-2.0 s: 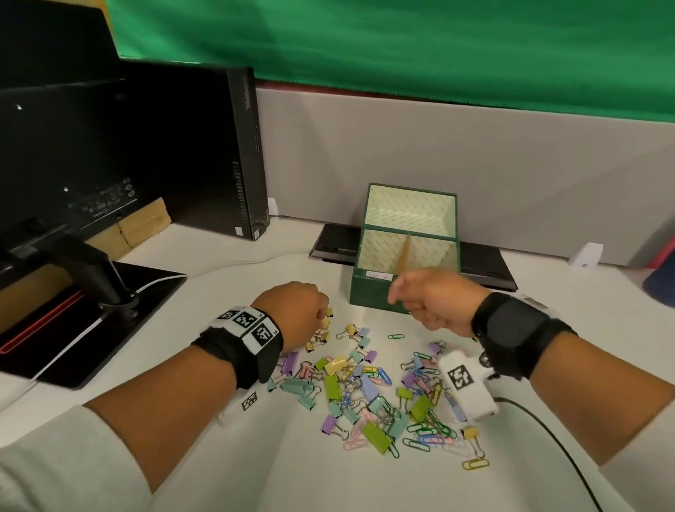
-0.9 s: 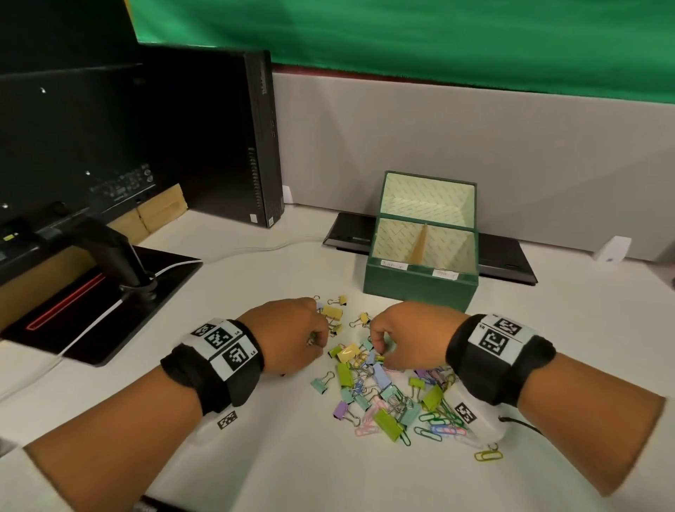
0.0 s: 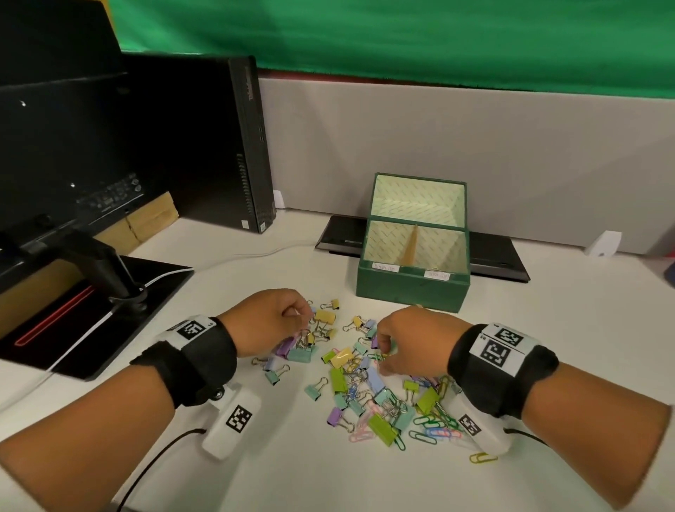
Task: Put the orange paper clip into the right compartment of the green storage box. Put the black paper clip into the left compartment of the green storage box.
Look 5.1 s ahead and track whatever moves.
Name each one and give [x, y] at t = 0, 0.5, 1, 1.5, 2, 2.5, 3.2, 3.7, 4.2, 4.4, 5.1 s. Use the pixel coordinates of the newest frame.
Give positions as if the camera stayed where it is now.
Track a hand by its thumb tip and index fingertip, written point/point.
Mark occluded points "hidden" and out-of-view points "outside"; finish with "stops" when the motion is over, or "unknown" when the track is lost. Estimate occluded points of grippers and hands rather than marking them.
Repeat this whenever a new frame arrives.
pink binder clip: hidden hidden [469, 351] [469, 351] [470, 351] [476, 346] [483, 339] [483, 339] [483, 339] hidden hidden
large purple binder clip: hidden hidden [480, 382] [480, 382] [480, 382] [492, 378] [509, 372] hidden hidden hidden [516, 375]
left hand: [301, 318]/[309, 322] [379, 341]/[377, 343] [395, 363]/[396, 357] [422, 252]/[416, 260] [452, 289]/[448, 294] [434, 353]/[432, 353] [424, 306]/[441, 293] [431, 348]/[420, 347] [428, 292]/[440, 294] [432, 244]/[447, 248] [381, 322]/[391, 316]
right hand: [376, 364]/[386, 353] [405, 298]/[412, 301] [445, 249]/[449, 250] [469, 246]/[447, 234] [467, 369]/[456, 340] [479, 366]/[472, 359] [506, 355]/[493, 344] [469, 372]/[457, 372] [457, 374]/[473, 377] [453, 375]/[460, 376] [454, 344]/[458, 347]

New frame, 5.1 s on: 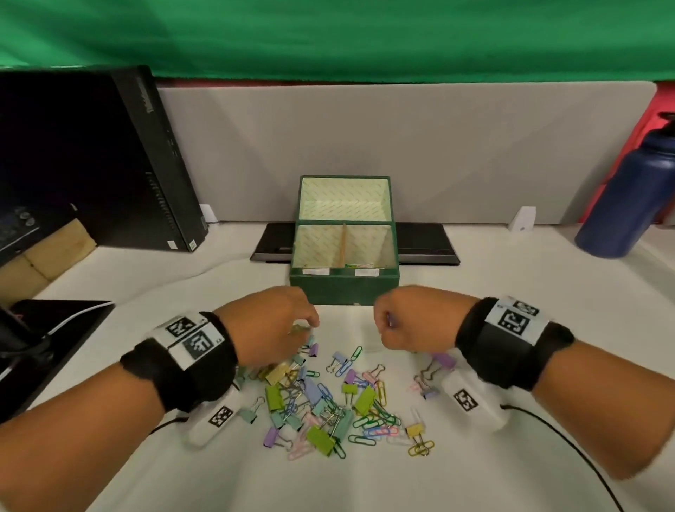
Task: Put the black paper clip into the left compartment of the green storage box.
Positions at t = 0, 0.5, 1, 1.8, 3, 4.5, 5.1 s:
left hand: [313, 329]/[324, 321] [310, 369]/[308, 349] [306, 368]/[318, 359] [305, 392]/[305, 373] [310, 387]/[307, 379] [312, 369]/[302, 373] [328, 389]/[334, 408]
right hand: [385, 340]/[389, 342] [350, 296]/[337, 301] [353, 346]/[340, 347] [342, 362]/[339, 359] [347, 348]/[354, 349] [364, 352]/[365, 355] [385, 396]/[379, 392]

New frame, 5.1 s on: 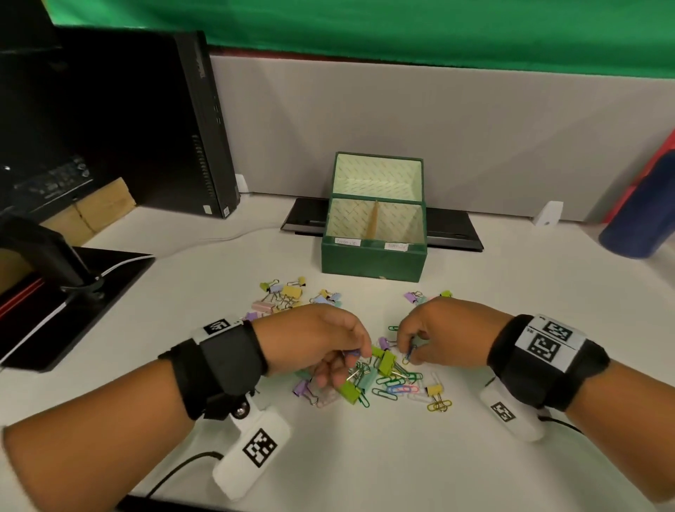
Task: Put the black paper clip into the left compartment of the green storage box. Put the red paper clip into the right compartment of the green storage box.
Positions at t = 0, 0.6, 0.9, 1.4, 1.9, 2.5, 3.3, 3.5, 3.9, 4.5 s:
lime green binder clip: [386, 363] [388, 351] stops
left hand: [360, 342]/[365, 358] [388, 379]/[380, 376] [386, 351]/[382, 361] [366, 288]/[356, 296] [399, 218]/[396, 227] [384, 219]/[390, 216] [397, 318]/[395, 325] [387, 328]/[387, 323] [379, 295]/[376, 312] [391, 327]/[387, 328]
right hand: [407, 358]/[402, 355] [460, 287]/[460, 286] [445, 293]/[448, 299] [436, 332]/[443, 334] [414, 324]/[422, 324] [401, 223]/[397, 222] [440, 349]/[435, 348] [443, 351]/[441, 349] [445, 321]/[429, 327] [441, 339]/[453, 338]

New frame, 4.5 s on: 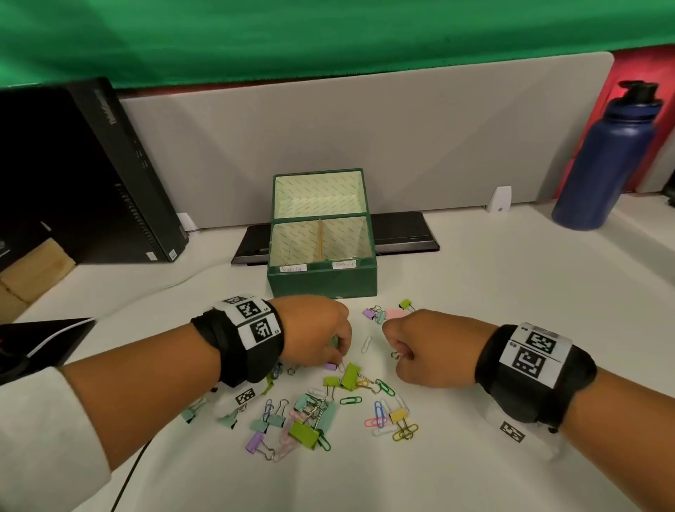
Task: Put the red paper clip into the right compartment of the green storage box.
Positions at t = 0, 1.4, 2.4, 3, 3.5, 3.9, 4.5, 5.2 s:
lime green binder clip: [350, 377] [350, 377] [350, 377] [349, 342] [329, 307] stops
green paper clip: [350, 400] [350, 400] [350, 400] [350, 400] [358, 394] [349, 371] hidden hidden
blue paper clip: [380, 414] [380, 414] [380, 414] [380, 414] [380, 414] [390, 412] [388, 365] hidden
left hand: [347, 353]/[345, 354] [331, 283]/[315, 296] [358, 312]/[334, 329] [353, 355]/[364, 326] [356, 385]/[352, 384] [339, 376]/[333, 369] [342, 239]/[346, 228] [254, 393]/[269, 365]
right hand: [398, 358]/[409, 355] [403, 334]/[407, 333] [398, 377]/[396, 370] [397, 370]/[405, 370] [399, 377]/[373, 392] [388, 402]/[381, 403] [394, 373]/[393, 368] [332, 237]/[330, 234]

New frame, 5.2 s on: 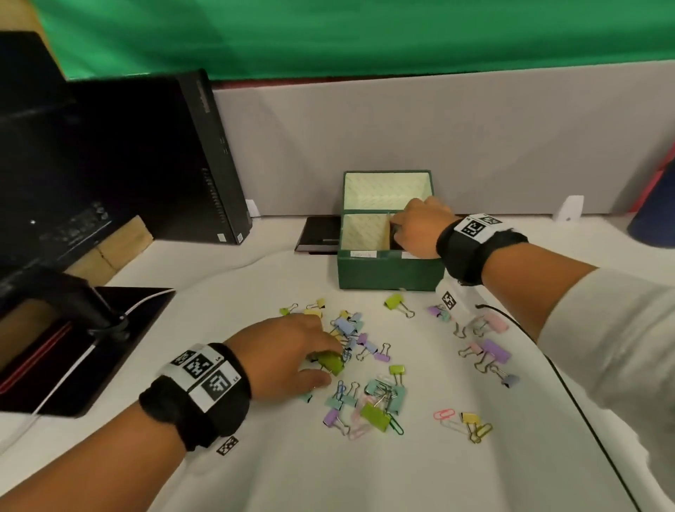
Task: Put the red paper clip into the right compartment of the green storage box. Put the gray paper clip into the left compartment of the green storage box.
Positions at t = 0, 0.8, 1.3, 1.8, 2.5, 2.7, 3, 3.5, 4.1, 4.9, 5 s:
large lime green binder clip: [376, 417] [374, 383] [360, 392] stops
yellow binder clip: hidden hidden hidden [334, 339] [334, 339] [334, 338] [354, 325] hidden hidden hidden hidden
left hand: [333, 372]/[343, 348] [321, 366]/[318, 368] [309, 336]/[316, 341] [313, 366]/[313, 359] [309, 344]/[316, 339] [310, 349]/[310, 352] [310, 341]/[329, 325] [333, 345]/[334, 342] [343, 359]/[334, 351] [339, 358]/[332, 358] [339, 360]/[331, 360]
right hand: [403, 233]/[397, 230] [388, 370]/[370, 369] [351, 348]/[328, 343] [374, 339]/[377, 345] [382, 332]/[364, 321] [349, 338]/[320, 334] [364, 334]/[343, 327] [350, 341]/[330, 347] [359, 352]/[348, 361] [382, 382]/[397, 376] [386, 384]/[397, 378]

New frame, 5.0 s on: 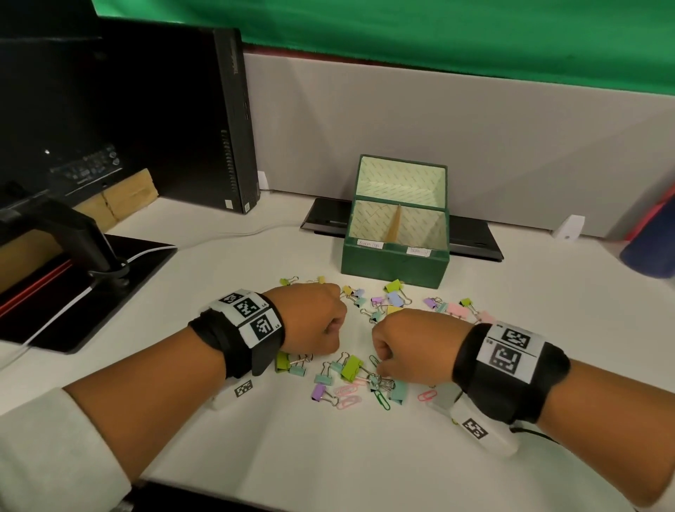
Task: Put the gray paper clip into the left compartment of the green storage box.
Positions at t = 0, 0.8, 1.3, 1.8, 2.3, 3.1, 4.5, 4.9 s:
pink paper clip: [427, 396] [427, 396] [429, 298] [431, 218] hidden hidden hidden hidden
pale pink paper clip: [348, 402] [348, 392] [377, 308] [403, 234] hidden hidden hidden hidden
left hand: [335, 334]/[327, 333] [356, 401]/[343, 382] [356, 372]/[353, 378] [401, 244]/[396, 255] [416, 225]/[427, 208] [367, 393]/[368, 375] [344, 399]/[348, 390] [345, 353]/[352, 354]
right hand: [378, 362]/[389, 358] [455, 275]/[445, 262] [427, 391]/[421, 389] [431, 224]/[430, 230] [466, 309]/[453, 312] [450, 380]/[444, 383] [397, 380]/[399, 383] [403, 365]/[392, 365]

